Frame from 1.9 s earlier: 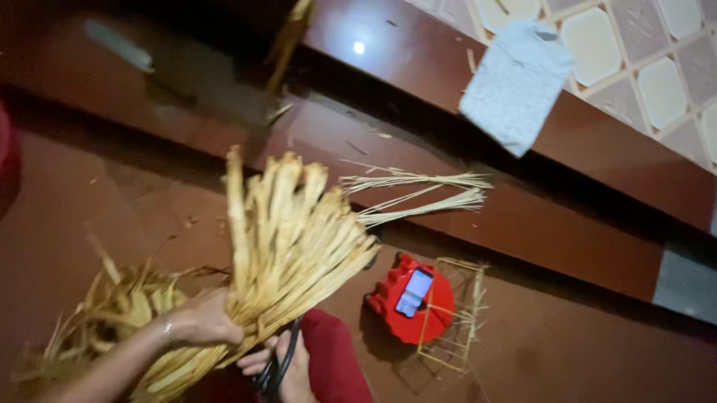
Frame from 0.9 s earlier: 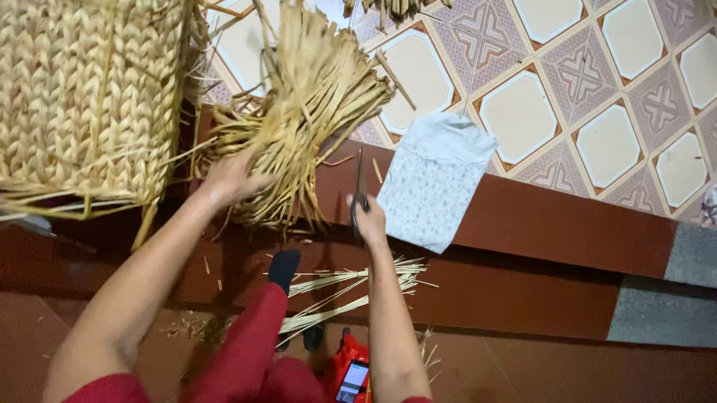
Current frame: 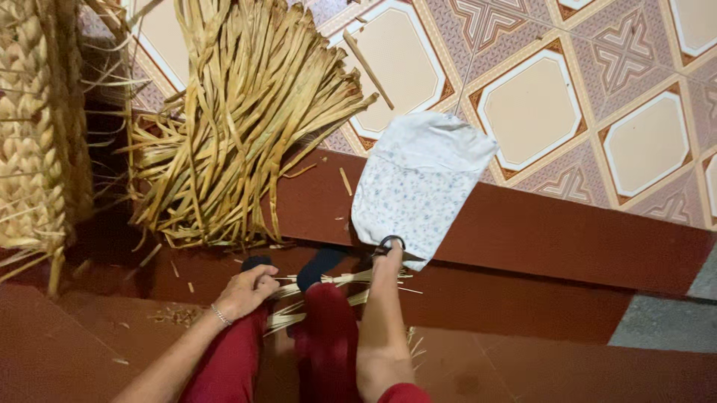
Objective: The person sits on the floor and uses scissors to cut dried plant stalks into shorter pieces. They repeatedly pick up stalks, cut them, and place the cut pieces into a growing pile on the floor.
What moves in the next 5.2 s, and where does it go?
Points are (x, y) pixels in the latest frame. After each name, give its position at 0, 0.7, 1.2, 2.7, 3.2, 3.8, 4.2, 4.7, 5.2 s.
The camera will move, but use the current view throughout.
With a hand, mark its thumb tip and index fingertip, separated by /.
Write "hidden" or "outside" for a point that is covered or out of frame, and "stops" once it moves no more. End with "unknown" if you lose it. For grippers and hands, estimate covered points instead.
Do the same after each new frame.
large bundle of dried stalks: (241, 123) (241, 123) (241, 123) (210, 129) (166, 108) (166, 108) (166, 108) (165, 115) (181, 128)
black scissors: (389, 246) (620, 196) (464, 306) outside outside outside outside outside outside
white patterned cloth: (420, 187) (549, 145) (402, 196) stops
left hand: (279, 282)/(276, 269) (297, 272)/(295, 257) (279, 267)/(279, 250) (322, 66)/(300, 37) (229, 116)/(212, 102) (220, 168)/(191, 164) (177, 123)/(130, 109) (187, 90)/(79, 59) (200, 89)/(151, 115)
right hand: (400, 220)/(398, 222) (618, 174)/(610, 166) (460, 283)/(458, 288) outside outside outside outside outside outside

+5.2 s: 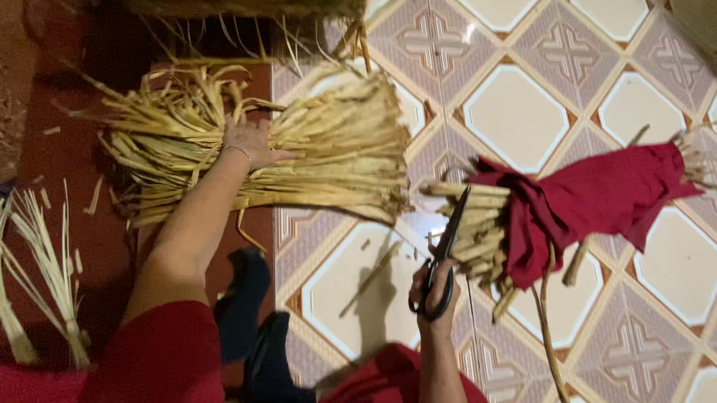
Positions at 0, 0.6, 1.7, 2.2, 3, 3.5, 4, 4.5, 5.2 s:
large bundle of dried stalks: (255, 146) (249, 178) (244, 196) stops
black scissors: (441, 255) (465, 271) (459, 281) (429, 307) (407, 305) (406, 313) (400, 304) (424, 309) (421, 303)
small handful of dried stalks: hidden hidden (375, 122) (370, 227) (355, 283) (354, 295) (349, 296) (326, 247) (345, 237)
left hand: (299, 159)/(263, 121) (277, 167)/(255, 118) (391, 127)/(385, 125) (419, 195)/(417, 193) (406, 253)/(412, 248) (401, 264)/(407, 261) (403, 260)/(402, 258) (371, 223)/(376, 219) (386, 233)/(379, 226)
right hand: (450, 258)/(426, 258) (469, 283)/(445, 278) (466, 275)/(446, 270) (424, 300)/(426, 280) (388, 324)/(415, 291) (383, 332)/(412, 304) (384, 311)/(397, 306) (420, 325)/(414, 294) (423, 314)/(406, 294)

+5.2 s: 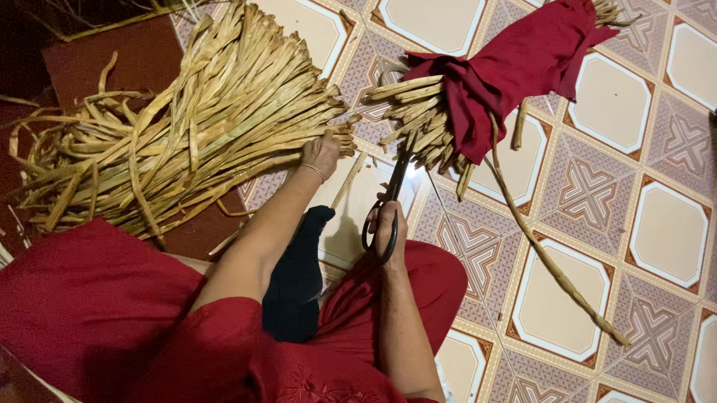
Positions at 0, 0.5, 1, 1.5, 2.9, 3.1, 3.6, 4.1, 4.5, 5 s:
black scissors: (391, 197) (372, 196) (373, 197) (391, 200) (375, 197) (375, 196) (376, 200) (380, 203) (398, 209) (392, 208)
small handful of dried stalks: (308, 168) (318, 180) (322, 191) (288, 175) (319, 176) (324, 172) (329, 175) (330, 174) (315, 176) (311, 173)
left hand: (345, 152)/(336, 148) (358, 159)/(354, 158) (364, 172)/(358, 170) (321, 130)/(320, 133) (361, 158)/(354, 161) (362, 166)/(355, 170) (366, 171)/(362, 168) (363, 169)/(357, 167) (353, 169)/(358, 165) (350, 167)/(355, 158)
right hand: (393, 203)/(377, 197) (368, 209)/(366, 190) (367, 211)/(365, 195) (390, 203)/(375, 202) (374, 208)/(365, 197) (373, 207)/(364, 197) (375, 209)/(364, 202) (380, 208)/(365, 210) (411, 208)/(383, 206) (398, 205)/(376, 206)

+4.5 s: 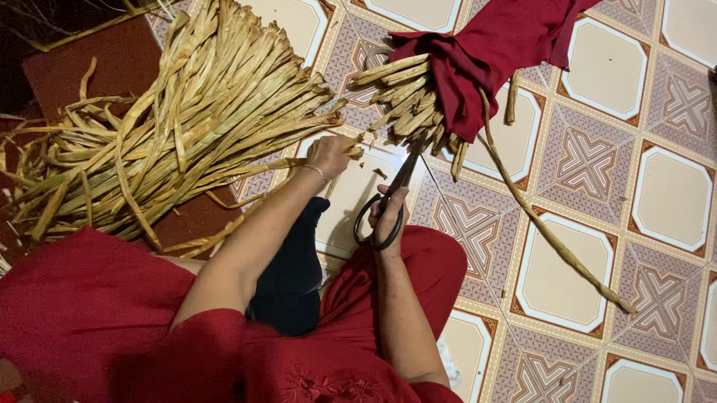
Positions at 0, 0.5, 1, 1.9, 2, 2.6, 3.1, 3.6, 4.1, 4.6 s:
black scissors: (393, 193) (388, 191) (371, 181) (357, 186) (357, 186) (381, 187) (374, 186) (365, 183) (363, 184) (382, 187)
small handful of dried stalks: (308, 166) (303, 163) (306, 155) (311, 173) (311, 172) (271, 152) (283, 146) (311, 156) (314, 167) (284, 152)
left hand: (346, 155)/(350, 152) (343, 154)/(347, 144) (348, 141)/(345, 141) (347, 152)/(345, 148) (347, 154)/(344, 148) (306, 111)/(293, 111) (311, 119)/(314, 116) (349, 134)/(342, 140) (354, 153)/(350, 147) (314, 118)/(309, 118)
right hand: (406, 190)/(379, 190) (393, 188)/(372, 192) (372, 187)/(357, 190) (358, 194)/(351, 192) (356, 194)/(351, 194) (388, 185)/(366, 190) (380, 187)/(359, 193) (365, 191)/(354, 188) (362, 192)/(355, 191) (385, 185)/(364, 193)

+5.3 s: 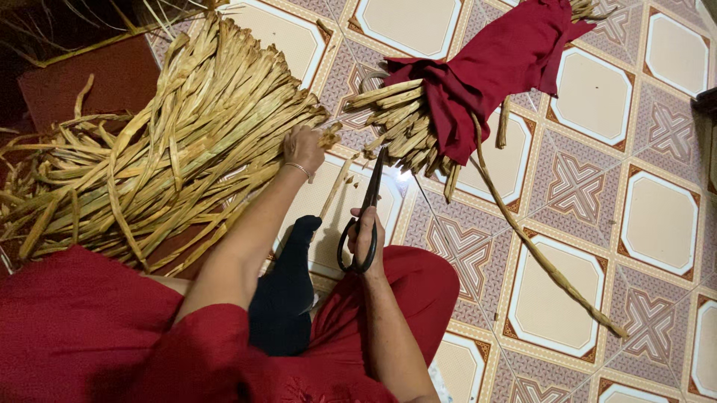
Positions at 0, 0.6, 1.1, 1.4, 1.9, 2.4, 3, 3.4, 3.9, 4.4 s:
black scissors: (367, 208) (353, 207) (354, 207) (352, 209) (352, 206) (347, 208) (351, 208) (372, 209) (365, 210) (356, 209)
small handful of dried stalks: (286, 162) (302, 188) (305, 189) (306, 191) (305, 193) (300, 192) (304, 194) (278, 176) (285, 166) (299, 184)
left hand: (320, 146)/(321, 141) (344, 160)/(334, 166) (346, 167)/(339, 172) (346, 170)/(340, 172) (343, 175)/(336, 177) (341, 166)/(333, 166) (344, 179)/(335, 180) (311, 150)/(302, 141) (322, 139)/(323, 135) (337, 157)/(329, 157)
right hand: (374, 208)/(352, 214) (356, 213)/(347, 208) (353, 214)/(347, 213) (351, 213)/(341, 219) (356, 213)/(338, 219) (356, 215)/(334, 209) (353, 214)/(337, 216) (386, 208)/(355, 209) (378, 209)/(350, 213) (357, 210)/(344, 212)

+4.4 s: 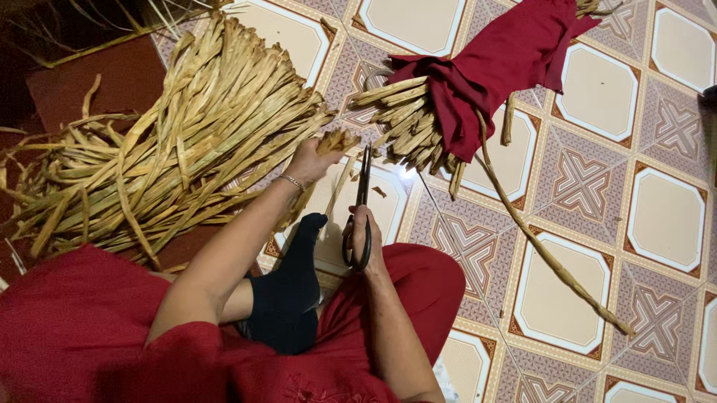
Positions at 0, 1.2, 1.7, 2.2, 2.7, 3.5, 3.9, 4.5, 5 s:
black scissors: (362, 206) (372, 203) (368, 203) (361, 200) (356, 201) (354, 200) (352, 201) (357, 204) (348, 201)
small handful of dried stalks: (305, 181) (270, 174) (277, 168) (287, 183) (302, 186) (306, 192) (306, 192) (307, 191) (277, 190)
left hand: (342, 155)/(335, 155) (298, 132)/(283, 127) (298, 141)/(288, 137) (322, 161)/(312, 159) (340, 165)/(326, 169) (342, 167)/(331, 164) (342, 166)/(326, 160) (342, 164)/(314, 155) (347, 160)/(337, 143)
right hand: (363, 207)/(350, 209) (378, 201)/(358, 209) (375, 202)/(353, 210) (363, 203)/(350, 203) (358, 206)/(346, 207) (354, 206)/(345, 202) (355, 208)/(346, 200) (354, 208)/(346, 212) (341, 212)/(359, 194)

